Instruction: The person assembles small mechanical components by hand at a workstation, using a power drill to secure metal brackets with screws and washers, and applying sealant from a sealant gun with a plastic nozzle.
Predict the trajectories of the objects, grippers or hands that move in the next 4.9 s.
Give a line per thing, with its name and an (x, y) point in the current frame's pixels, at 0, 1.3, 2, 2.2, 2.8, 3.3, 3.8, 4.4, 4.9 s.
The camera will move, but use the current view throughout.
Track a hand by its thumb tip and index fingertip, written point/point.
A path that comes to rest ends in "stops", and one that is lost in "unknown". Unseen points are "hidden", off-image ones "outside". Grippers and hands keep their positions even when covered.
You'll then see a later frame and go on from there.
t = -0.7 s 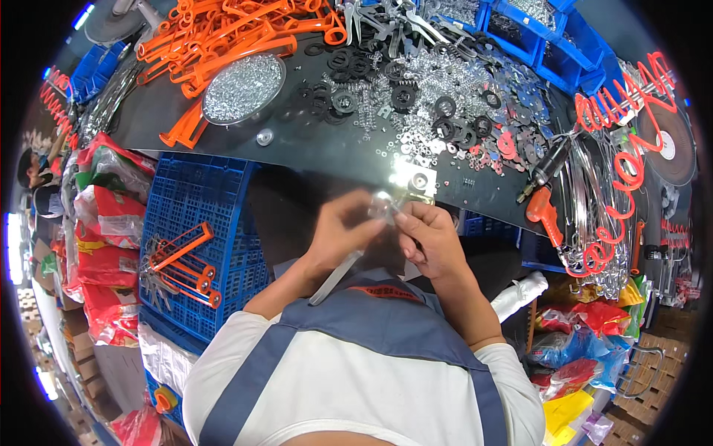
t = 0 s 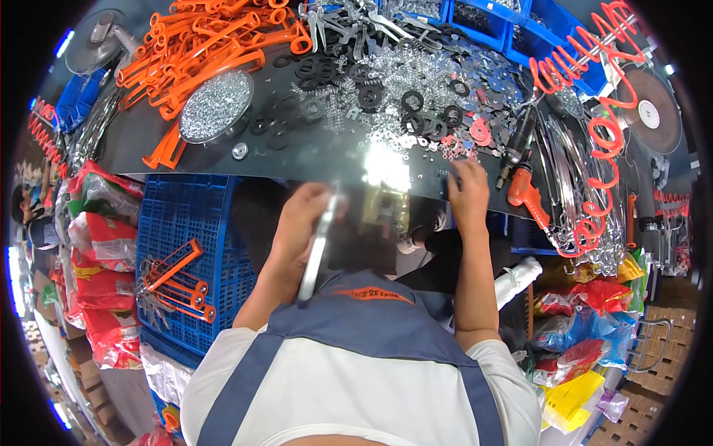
silver metal caulking gun handle assembly: (324, 229) (323, 225) (349, 229) (345, 230) (361, 228) (322, 201) (319, 209) (312, 203) (290, 182)
thin steel plunger rod: hidden hidden hidden hidden hidden hidden (548, 216) (371, 197) (366, 208)
left hand: (325, 189)/(336, 187) (325, 196)/(328, 190) (357, 194)/(356, 189) (351, 197)/(350, 191) (371, 218)/(368, 187) (311, 195)/(323, 171) (314, 202)/(321, 178) (321, 189)/(301, 161) (327, 202)/(332, 169)
right hand: (453, 173)/(456, 162) (443, 184)/(450, 170) (406, 218)/(410, 207) (372, 216)/(370, 205) (376, 226)/(375, 209) (547, 219)/(554, 224) (554, 229)/(545, 228) (433, 241)/(408, 217) (386, 240)/(380, 217)

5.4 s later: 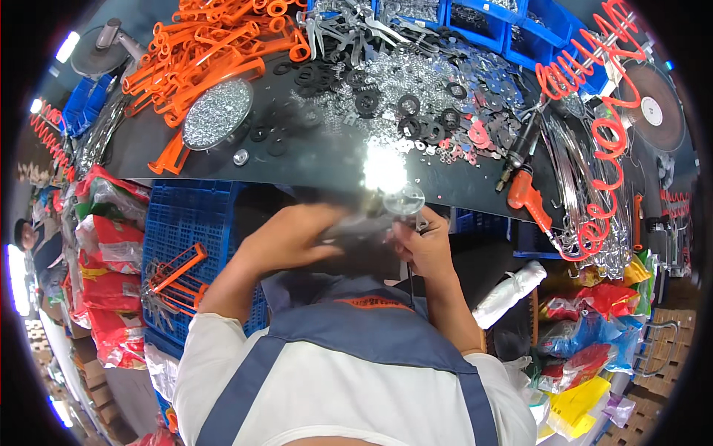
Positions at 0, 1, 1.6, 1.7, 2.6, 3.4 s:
silver metal caulking gun handle assembly: (365, 223) (364, 216) (375, 227) (377, 225) (338, 249) (390, 246)
thin steel plunger rod: (410, 268) (406, 260) (415, 261) (417, 262) (376, 269) (414, 272)
left hand: (341, 243)/(345, 214) (392, 224)/(400, 209) (399, 238)/(402, 229) (401, 239)/(406, 227) (359, 255)/(361, 242) (411, 255)/(408, 218)
right hand: (395, 225)/(391, 212) (461, 172)/(461, 164) (428, 226)/(434, 212) (415, 221)/(412, 199) (347, 122)/(348, 115) (421, 216)/(419, 206)

